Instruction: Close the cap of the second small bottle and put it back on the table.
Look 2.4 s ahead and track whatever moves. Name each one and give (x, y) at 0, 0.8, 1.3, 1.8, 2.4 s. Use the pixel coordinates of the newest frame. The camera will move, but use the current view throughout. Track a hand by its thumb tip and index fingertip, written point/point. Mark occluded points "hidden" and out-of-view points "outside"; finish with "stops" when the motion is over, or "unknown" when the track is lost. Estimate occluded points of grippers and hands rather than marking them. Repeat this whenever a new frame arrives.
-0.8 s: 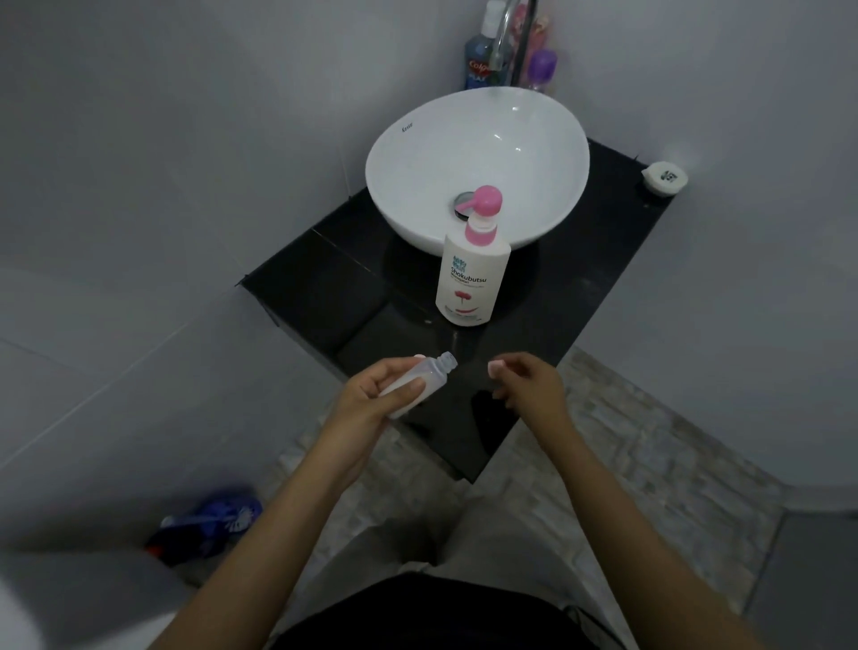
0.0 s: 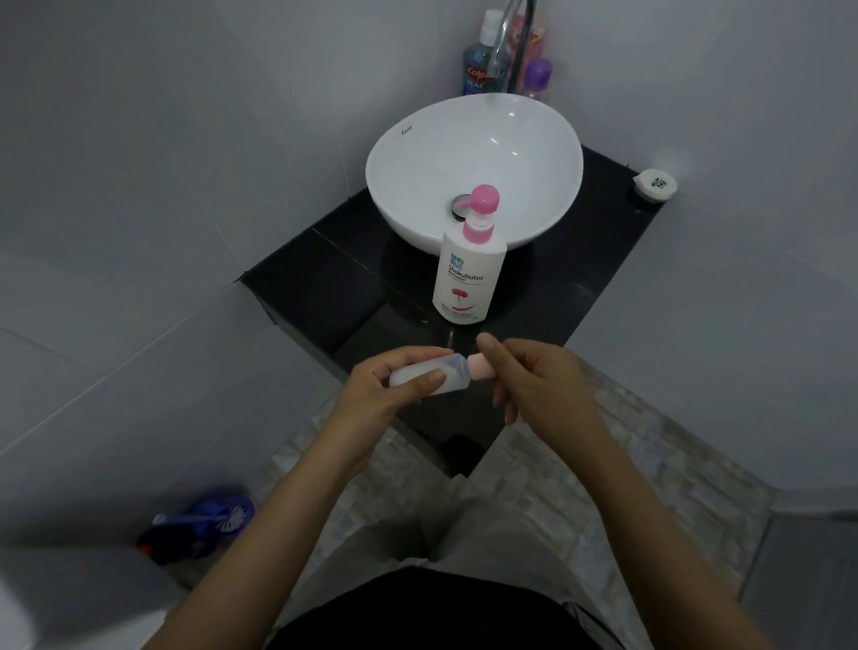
small translucent bottle: (433, 375) (431, 394) (436, 394) (437, 370) (447, 311)
small pink bottle cap: (480, 366) (479, 385) (483, 379) (482, 352) (492, 292)
left hand: (444, 371)/(452, 353) (441, 389)/(453, 369) (442, 390)/(458, 370) (450, 362)/(459, 346) (452, 311)/(458, 280)
right hand: (482, 339)/(477, 367) (474, 376)/(473, 382) (480, 383)/(479, 361) (482, 362)/(472, 343) (492, 286)/(485, 286)

